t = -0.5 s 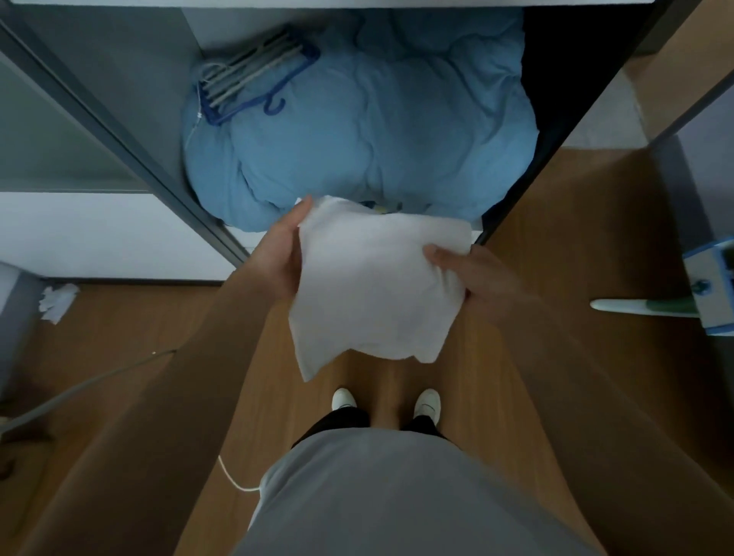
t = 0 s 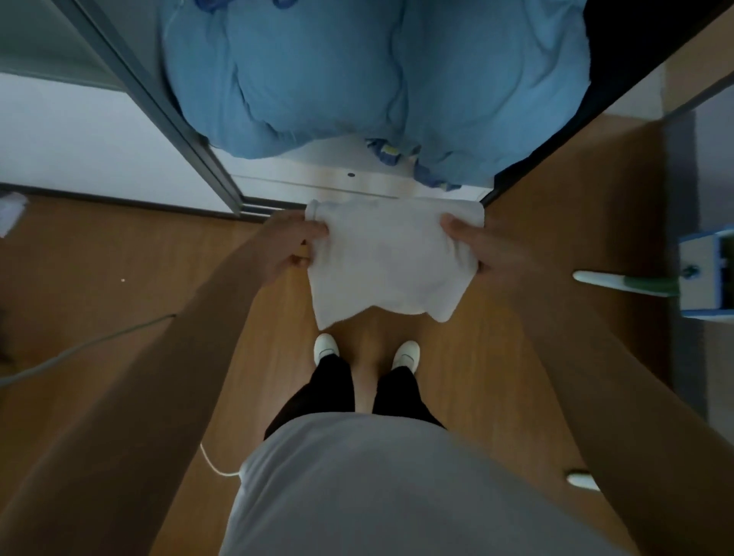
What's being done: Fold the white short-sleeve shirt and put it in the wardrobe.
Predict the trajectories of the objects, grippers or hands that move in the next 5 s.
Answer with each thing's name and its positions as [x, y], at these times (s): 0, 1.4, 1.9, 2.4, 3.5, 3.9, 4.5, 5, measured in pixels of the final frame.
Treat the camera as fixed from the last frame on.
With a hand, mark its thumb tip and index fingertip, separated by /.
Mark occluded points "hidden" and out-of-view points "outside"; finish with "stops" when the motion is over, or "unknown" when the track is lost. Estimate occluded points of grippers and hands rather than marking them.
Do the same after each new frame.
white short-sleeve shirt: [392, 257] hidden outside outside outside outside outside outside

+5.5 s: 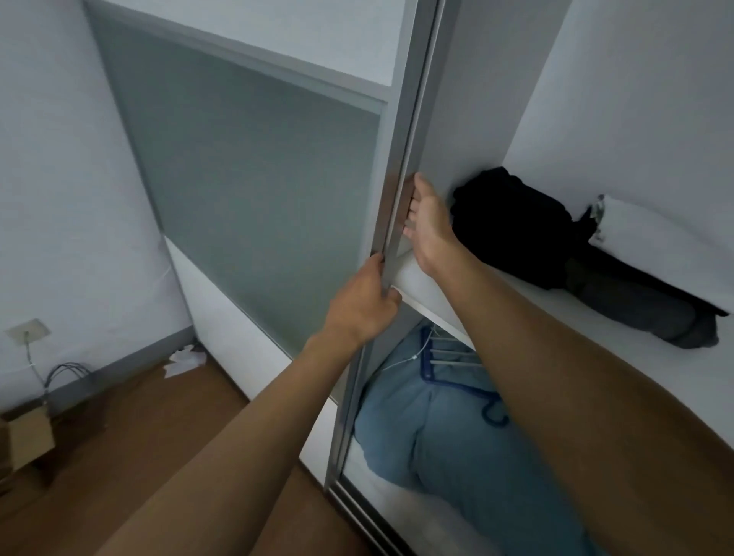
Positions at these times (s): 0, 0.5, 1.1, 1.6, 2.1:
sliding wardrobe door with frosted glass: [399, 206] [436, 233] [572, 330] [707, 414] outside
left hand: [393, 288]/[382, 258] [473, 297]/[444, 318] [701, 400]/[717, 380] outside outside
right hand: [408, 175]/[401, 189] [494, 217]/[462, 229] outside outside outside

